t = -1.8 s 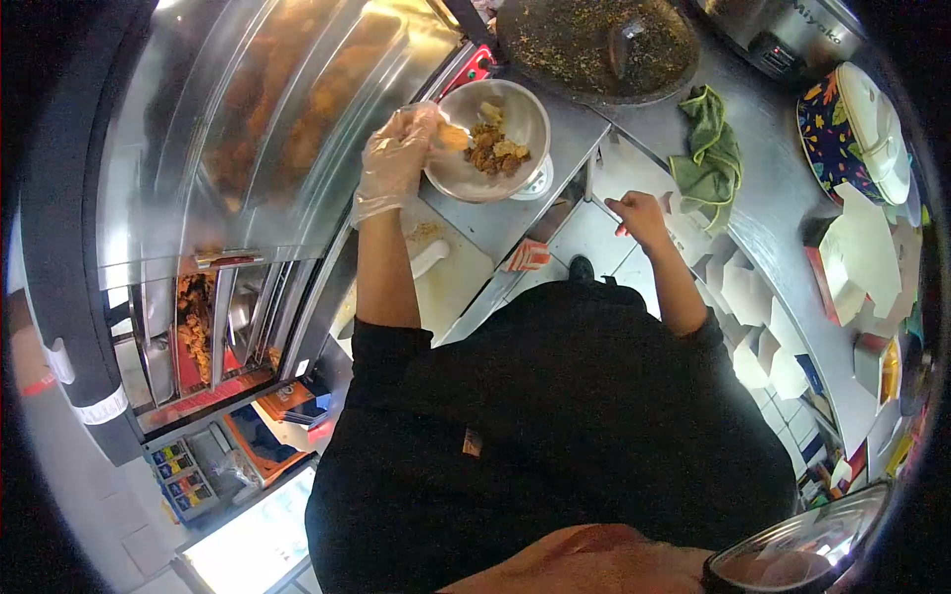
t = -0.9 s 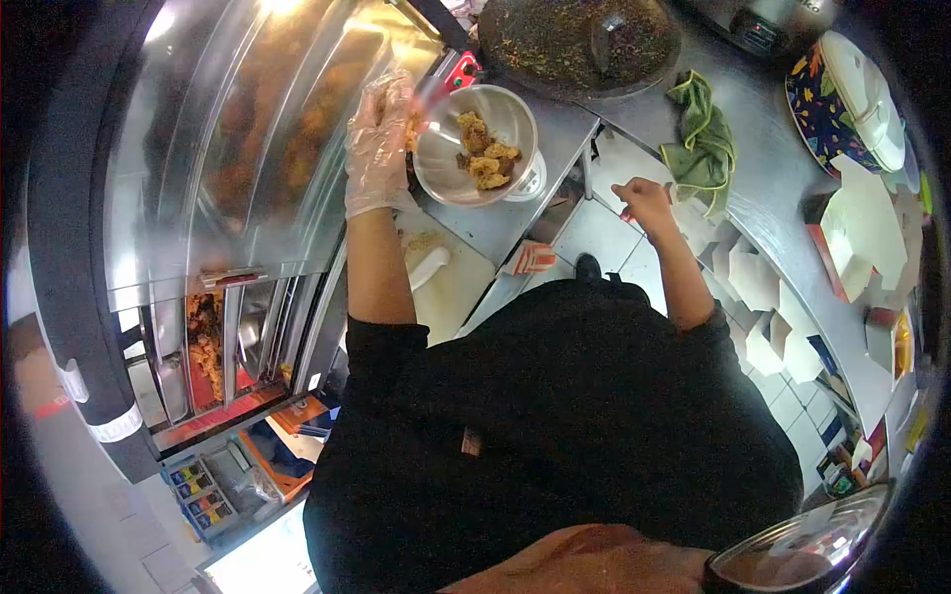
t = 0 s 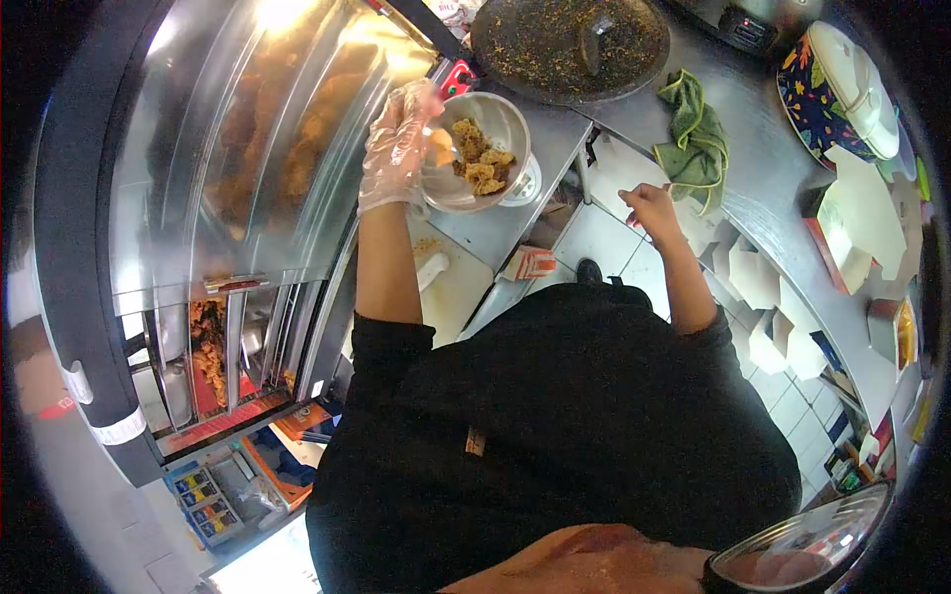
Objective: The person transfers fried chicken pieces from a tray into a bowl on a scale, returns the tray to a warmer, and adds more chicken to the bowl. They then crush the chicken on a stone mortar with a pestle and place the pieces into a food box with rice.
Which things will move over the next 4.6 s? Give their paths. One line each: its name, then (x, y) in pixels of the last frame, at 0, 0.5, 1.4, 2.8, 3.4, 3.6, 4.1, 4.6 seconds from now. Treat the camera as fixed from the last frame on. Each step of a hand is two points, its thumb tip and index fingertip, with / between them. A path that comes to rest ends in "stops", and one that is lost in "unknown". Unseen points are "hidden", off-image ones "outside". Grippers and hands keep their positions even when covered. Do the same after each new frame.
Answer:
stainless steel bowl: (474, 153) (474, 153) (474, 153) (782, 160) stops
sliding glass door with red handle: (245, 205) (245, 205) (245, 205) (250, 215) (209, 340) (213, 358) stops
sliding glass door with red handle: (327, 67) (327, 67) (327, 67) (327, 67) (327, 67) (327, 67) (327, 67) (294, 108)
left hand: (429, 94)/(425, 88) (384, 91)/(390, 82) (404, 107)/(400, 94) (249, 297)/(229, 288) (236, 408)/(228, 406) (238, 424)/(232, 424) (243, 436)/(232, 441) (248, 417)/(234, 422)
right hand: (620, 188)/(627, 201) (619, 188)/(626, 201) (578, 183)/(589, 195) (734, 171)/(754, 174) (460, 144)/(467, 118) (311, 267)/(300, 244) (305, 377)/(300, 373) (349, 121)/(356, 90)

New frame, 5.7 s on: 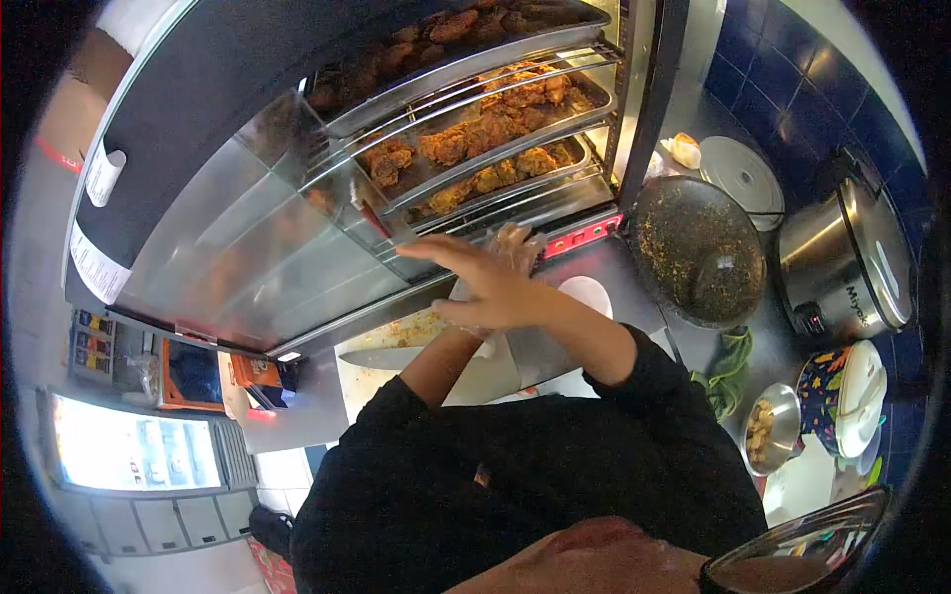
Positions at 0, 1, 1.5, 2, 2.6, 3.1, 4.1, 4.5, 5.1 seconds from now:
metal tray of golden fried chicken: (498, 178) (518, 195) stops
broad fried chicken piece: hidden hidden hidden hidden (561, 187) (591, 166) (757, 368) (787, 493) (792, 521)
left hand: (540, 275)/(537, 233) (518, 237)/(509, 214) (509, 216)/(482, 184) (577, 221)/(547, 191) (583, 187)/(578, 157) (568, 166)/(603, 139) (764, 316)/(777, 348) (810, 471)/(802, 488) (792, 499)/(808, 493)
right hand: (441, 297)/(410, 244) (646, 320)/(640, 300) (676, 361)/(671, 344) (677, 377)/(671, 363) (691, 382)/(685, 369) (708, 372)/(701, 363) (688, 514)/(688, 502) (716, 562)/(717, 553) (738, 586)/(738, 582)

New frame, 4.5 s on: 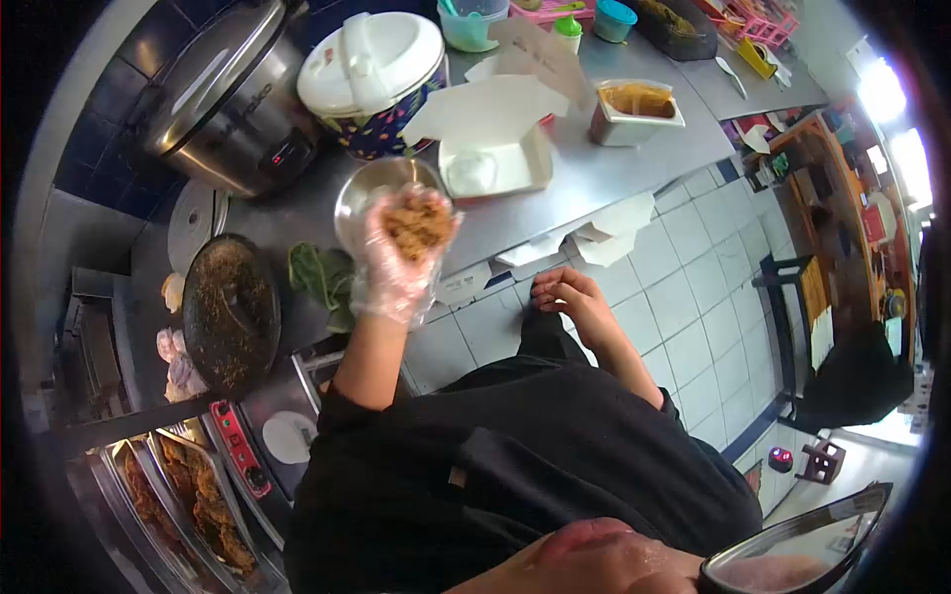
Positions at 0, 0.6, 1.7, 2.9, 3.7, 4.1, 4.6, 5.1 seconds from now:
metal tray of golden fried chicken: (205, 497) (205, 497) (205, 497) (217, 523) (206, 518) (196, 517) (193, 535) (193, 535)
broad fried chicken piece: (418, 223) (530, 131) (263, 288) hidden hidden hidden hidden hidden
fried chicken piece with dark spot: hidden hidden hidden (209, 490) (198, 463) (180, 503) (184, 541) (182, 520)
left hand: (385, 190)/(415, 192) (488, 147)/(483, 122) (283, 298)/(251, 300) (237, 485)/(231, 502) (207, 473)/(191, 465) (193, 514)/(183, 514) (190, 535)/(177, 545) (193, 515)/(176, 525)
right hand: (550, 282)/(539, 277) (632, 181)/(625, 182) (541, 183)/(541, 186) (206, 443)/(203, 441) (222, 469)/(221, 467) (212, 465)/(204, 461) (199, 459)/(193, 448) (176, 481)/(174, 478)

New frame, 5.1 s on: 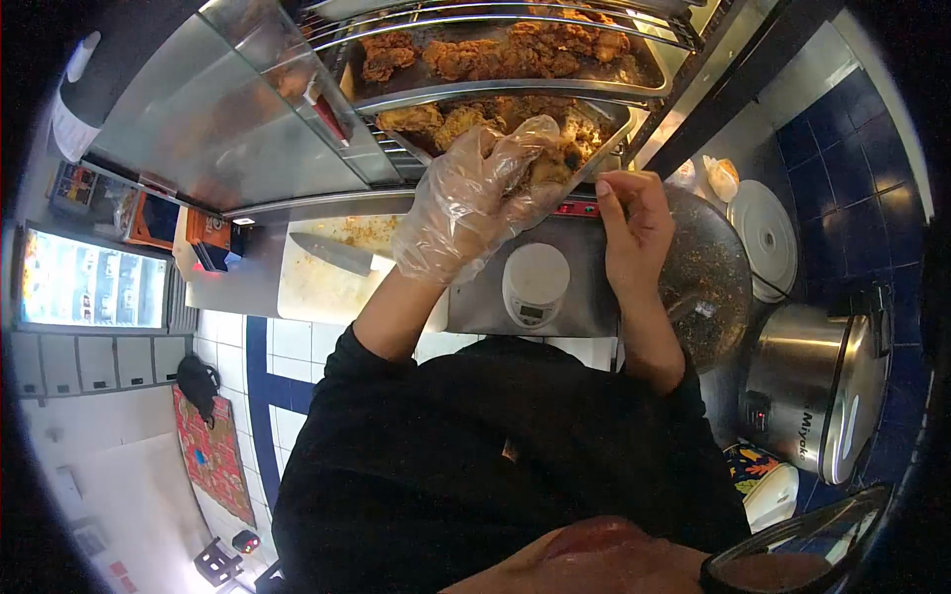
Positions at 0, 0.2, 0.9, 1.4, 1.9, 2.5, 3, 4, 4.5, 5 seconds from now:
metal tray of golden fried chicken: (505, 146) (505, 146) (505, 149) (513, 180) (517, 215) (521, 219) (512, 218) (511, 138) (509, 125) (509, 125)
fried chicken piece with dark spot: (550, 163) (520, 152) hidden hidden hidden hidden hidden hidden hidden hidden
golden fried chicken piece: hidden hidden hidden hidden (511, 181) (508, 178) (455, 162) (430, 171) (620, 306) (646, 589)
left hand: (546, 188)/(542, 133) (525, 168)/(512, 121) (548, 168)/(539, 133) (463, 158)/(448, 143) (490, 193)/(486, 158) (506, 191)/(506, 153) (407, 174)/(448, 131) (410, 153)/(438, 142) (623, 298)/(642, 290) (662, 589)/(661, 586)
right hand: (603, 181)/(610, 180) (608, 176)/(614, 183) (587, 157)/(580, 163) (533, 249)/(527, 257) (540, 315)/(529, 318) (542, 314)/(533, 318) (542, 312)/(536, 316) (607, 150)/(613, 138) (566, 395)/(571, 382) (545, 588)/(550, 580)

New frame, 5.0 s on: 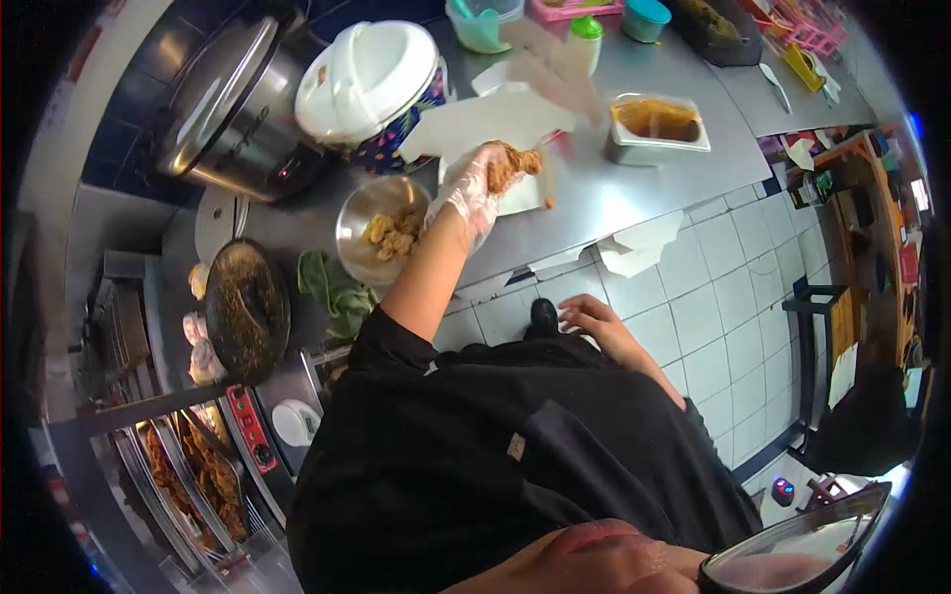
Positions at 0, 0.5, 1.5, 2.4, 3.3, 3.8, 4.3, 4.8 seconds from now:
golden fried chicken piece: (511, 163) (534, 86) hidden hidden hidden hidden hidden hidden
left hand: (493, 142)/(499, 141) (557, 72)/(546, 74) (250, 447)/(235, 439) (260, 551)/(251, 551) (284, 571)/(279, 567) (280, 575)/(275, 572) unknown
right hand: (568, 313)/(560, 306) (680, 315)/(672, 308) (498, 300)/(488, 269) (302, 449)/(290, 439) unknown

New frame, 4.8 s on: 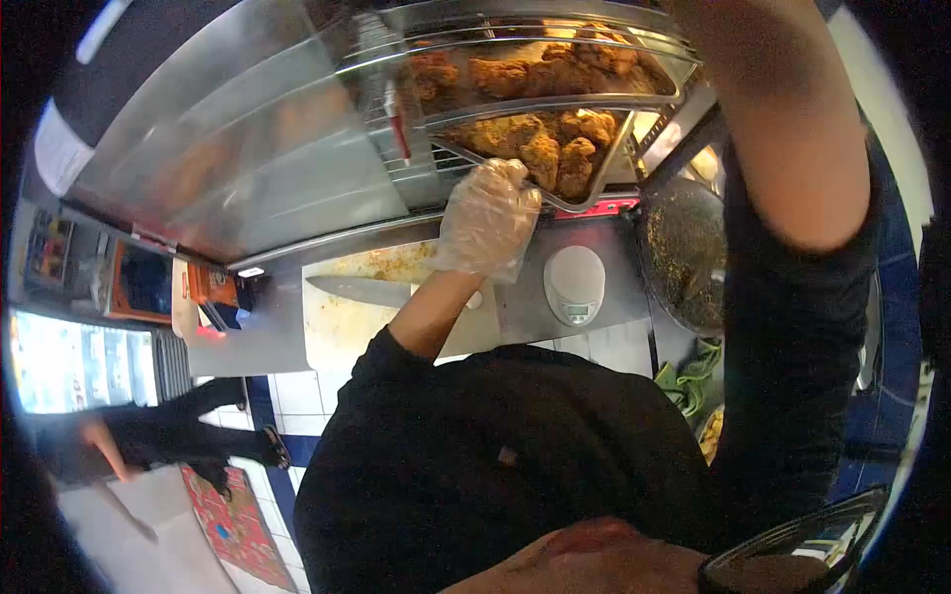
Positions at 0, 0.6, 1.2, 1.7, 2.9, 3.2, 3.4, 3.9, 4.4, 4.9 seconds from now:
fried chicken thigh: (539, 157) (572, 138) (549, 145) (562, 135) (583, 135) (571, 159) (593, 156) (704, 223) (685, 244) (685, 244)
dark stone pestle: (707, 284) (707, 284) (707, 284) (707, 284) (707, 284) (707, 284) (692, 276) (730, 268) (699, 248) (706, 239)
left hand: (540, 187)/(525, 175) (578, 153)/(564, 137) (526, 128)/(577, 134) (579, 152)/(552, 122) (553, 120)/(577, 106) (549, 130)/(598, 107) (569, 132)/(628, 113) (713, 249)/(704, 220) (681, 196)/(679, 214) (670, 193)/(673, 203)
right hand: outside (780, 301)/(791, 267) (721, 310)/(734, 289) (705, 290)/(712, 271) (635, 219)/(626, 212) (682, 237)/(688, 234) (687, 270)/(709, 263) (729, 270)/(748, 267) (716, 251)/(723, 252) (721, 231)/(728, 234)

